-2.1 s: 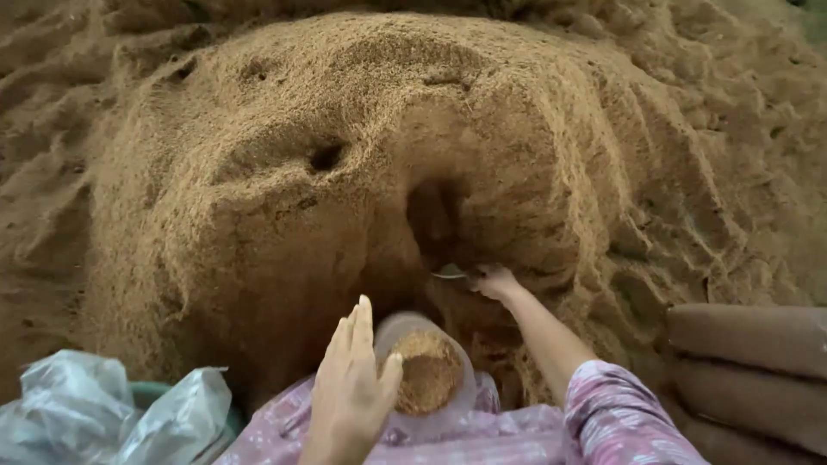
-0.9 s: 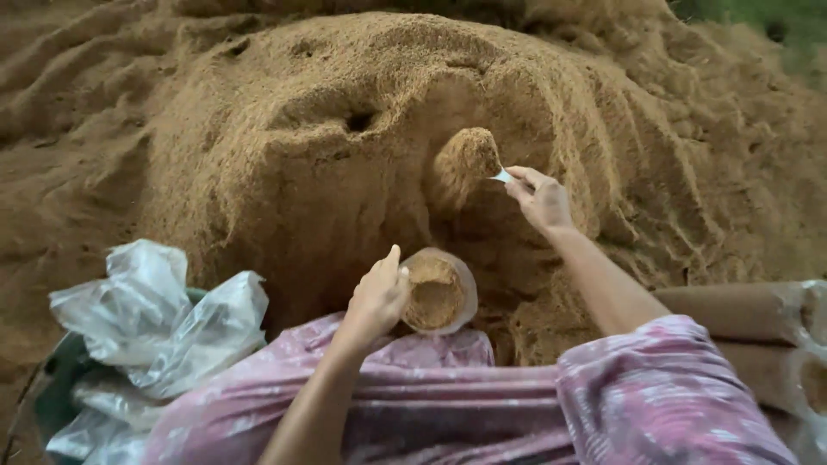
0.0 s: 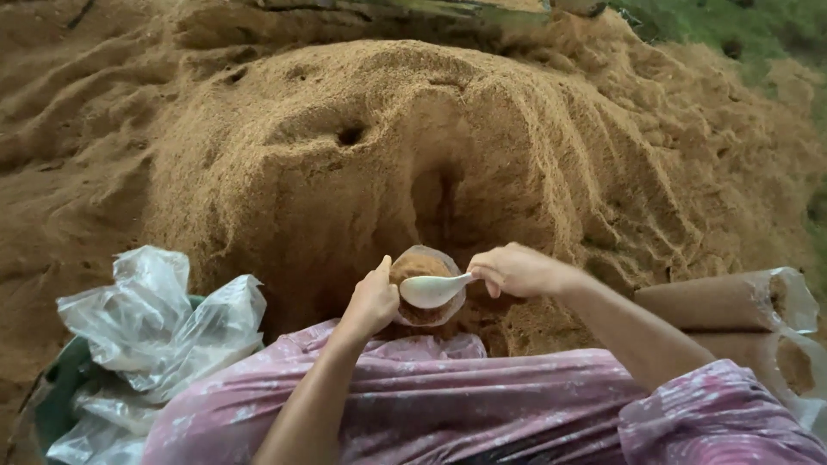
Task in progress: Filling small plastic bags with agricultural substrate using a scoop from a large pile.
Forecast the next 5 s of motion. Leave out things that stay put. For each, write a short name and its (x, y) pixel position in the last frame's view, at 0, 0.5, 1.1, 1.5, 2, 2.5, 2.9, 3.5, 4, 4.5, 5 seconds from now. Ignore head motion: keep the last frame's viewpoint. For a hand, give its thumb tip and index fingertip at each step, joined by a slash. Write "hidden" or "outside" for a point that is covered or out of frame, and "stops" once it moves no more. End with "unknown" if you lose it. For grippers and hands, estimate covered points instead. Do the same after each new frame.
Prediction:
white plastic scoop: (434, 289) (501, 262) (441, 234) (436, 209) (450, 162) (456, 243) (433, 243) (433, 265) (422, 267) (432, 262) (429, 261)
left hand: (387, 289)/(384, 262) (384, 297)/(373, 261) (394, 301)/(380, 269) (392, 303)/(380, 272) (393, 286)/(384, 261) (396, 274)/(386, 250) (396, 272)/(389, 249) (400, 252)/(400, 249) (397, 253)/(398, 254) (401, 258)/(400, 258) (394, 259)/(381, 257)
right hand: (476, 272)/(474, 286) (529, 247)/(526, 252) (463, 235)/(456, 233) (452, 214)/(450, 207) (472, 177)/(473, 168) (493, 250)/(486, 235) (477, 257)/(462, 253) (470, 278)/(471, 277) (467, 274)/(436, 265) (481, 273)/(454, 265) (474, 267)/(456, 266)

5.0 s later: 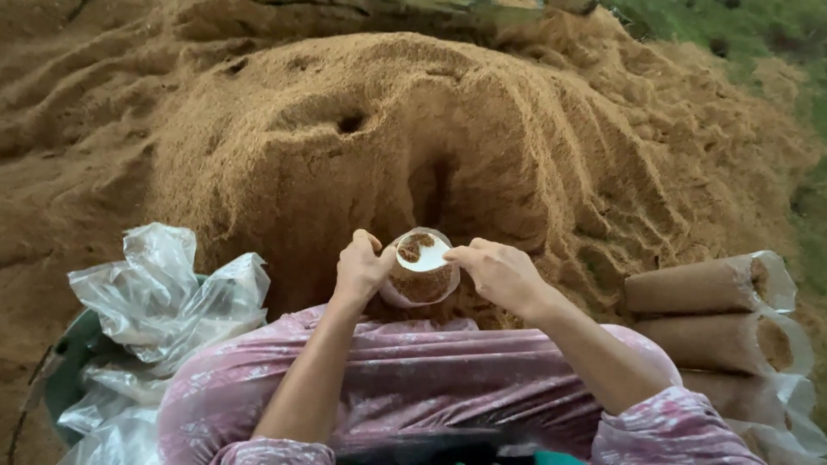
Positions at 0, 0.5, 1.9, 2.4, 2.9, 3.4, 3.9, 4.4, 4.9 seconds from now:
white plastic scoop: (425, 254) (413, 278) (345, 125) (367, 111) stops
plastic bag filled with substrate: (420, 271) (417, 265) (432, 286) (433, 279) (425, 272) (538, 259) (689, 298) (684, 362) (696, 366)
left hand: (391, 253)/(377, 252) (386, 259)/(380, 262) (392, 289)/(393, 273) (402, 275)/(383, 268) (391, 273)/(386, 274) (526, 243)/(505, 246) (662, 273)/(642, 268) (660, 351)/(644, 351) (672, 359)/(658, 359)
right hand: (470, 260)/(452, 260) (449, 285)/(439, 285) (367, 119)/(372, 116) (421, 195)/(449, 185) (463, 266)/(473, 274) (592, 258)/(593, 271) (747, 299)/(748, 315) (735, 369)/(733, 376) (743, 373)/(746, 385)

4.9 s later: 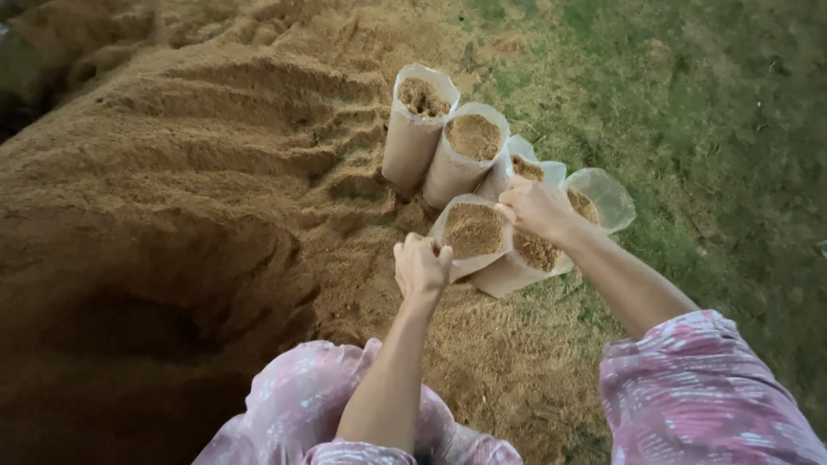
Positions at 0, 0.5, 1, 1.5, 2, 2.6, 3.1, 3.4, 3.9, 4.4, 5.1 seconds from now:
plastic bag filled with substrate: (470, 235) (483, 273) (545, 304) (562, 274) (572, 273) (563, 350) hidden hidden hidden hidden hidden
left hand: (447, 253)/(441, 261) (451, 258)/(442, 268) (488, 295)/(483, 298) (456, 301)/(455, 303) (453, 304)/(456, 306) (426, 304)/(409, 304) outside outside outside outside outside
right hand: (500, 207)/(511, 212) (519, 277)/(520, 292) (591, 305)/(578, 308) (611, 292)/(604, 290) (625, 283)/(625, 286) (575, 240)/(571, 233) outside (9, 401)/outside (46, 368)/(33, 359) (68, 388)/(71, 374) (60, 401)/(59, 383)

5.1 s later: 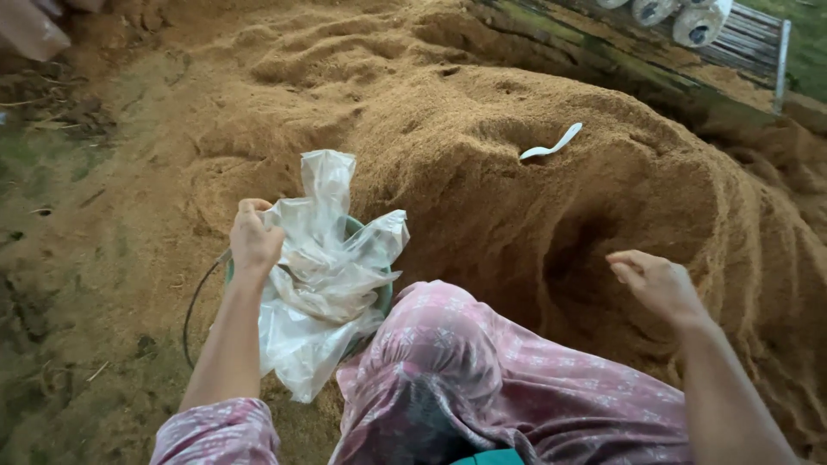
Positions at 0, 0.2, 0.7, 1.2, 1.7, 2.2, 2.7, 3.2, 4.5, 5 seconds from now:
empty clear plastic bag: (328, 189) (328, 189) (312, 226) (373, 194) (373, 194) (296, 195) (297, 130) (484, 166) (574, 244) (558, 245)
bunch of crumpled clear plastic bags: (319, 287) (315, 287) (298, 286) (283, 218) (295, 233) (314, 260) stops
left hand: (273, 231)/(266, 210) (270, 230)/(269, 208) (268, 264)/(282, 246) (221, 257)/(219, 246) (246, 242)/(243, 220) (320, 239)/(306, 215) (271, 159)/(267, 126) (420, 168)/(434, 128) (604, 208)/(594, 208) (601, 202)/(596, 201)
right hand: (617, 270)/(614, 260) (522, 238)/(516, 194) (368, 231)/(367, 234) (348, 282)/(343, 280) (353, 266)/(356, 268) (398, 222)/(391, 226) (402, 237)/(388, 217) (564, 206)/(556, 189) (585, 275)/(601, 232) (597, 271)/(595, 230)

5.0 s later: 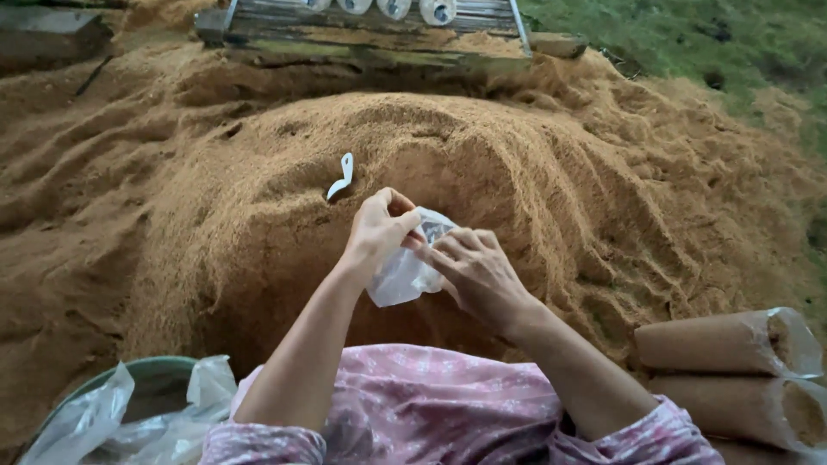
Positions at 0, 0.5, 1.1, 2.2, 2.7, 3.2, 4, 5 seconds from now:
empty clear plastic bag: (411, 261) (452, 245) (461, 240) (438, 240) (444, 235) (430, 241) (440, 258) (458, 308)
left hand: (415, 216)/(414, 215) (397, 260)/(380, 230) (354, 239)/(357, 220) (331, 194)/(335, 188) (339, 235)/(348, 194) (328, 207)/(335, 207) (317, 221)/(335, 193) (339, 245)/(347, 181)
right hand: (446, 279)/(423, 245) (504, 213)/(498, 226) (525, 215)/(514, 228) (534, 221)/(544, 186) (550, 204)/(551, 176) (510, 251)/(540, 179) (513, 240)/(472, 261) (423, 272)/(402, 248)

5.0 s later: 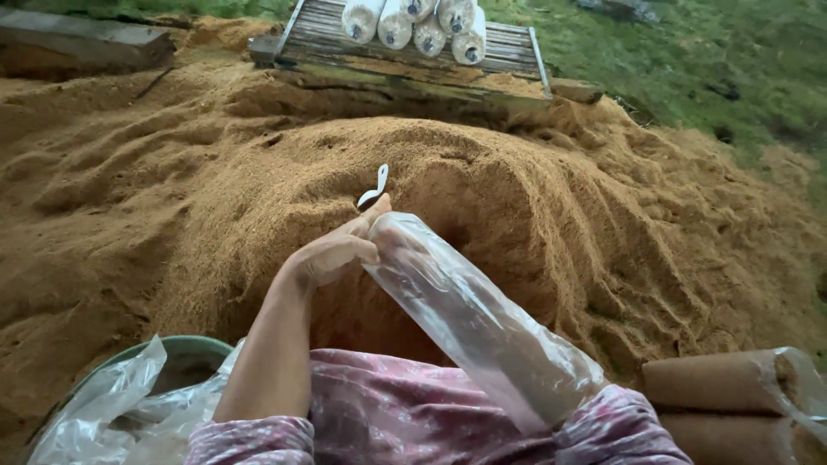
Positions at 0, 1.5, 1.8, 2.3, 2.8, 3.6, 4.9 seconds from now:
empty clear plastic bag: (478, 316) (504, 334) (482, 306) (453, 278) (439, 276) (447, 302) (439, 313)
left hand: (379, 242)/(388, 187) (410, 235)/(423, 227) (402, 222)/(407, 232) (391, 282)/(402, 289) (414, 315)/(413, 317) (403, 360)/(401, 355) (441, 321)/(424, 305)
right hand: (451, 276)/(431, 253) (433, 254)/(418, 238) (426, 271)/(414, 258) (483, 243)/(457, 244) (462, 305)/(443, 281) (499, 301)/(467, 291) (455, 326)/(443, 315)

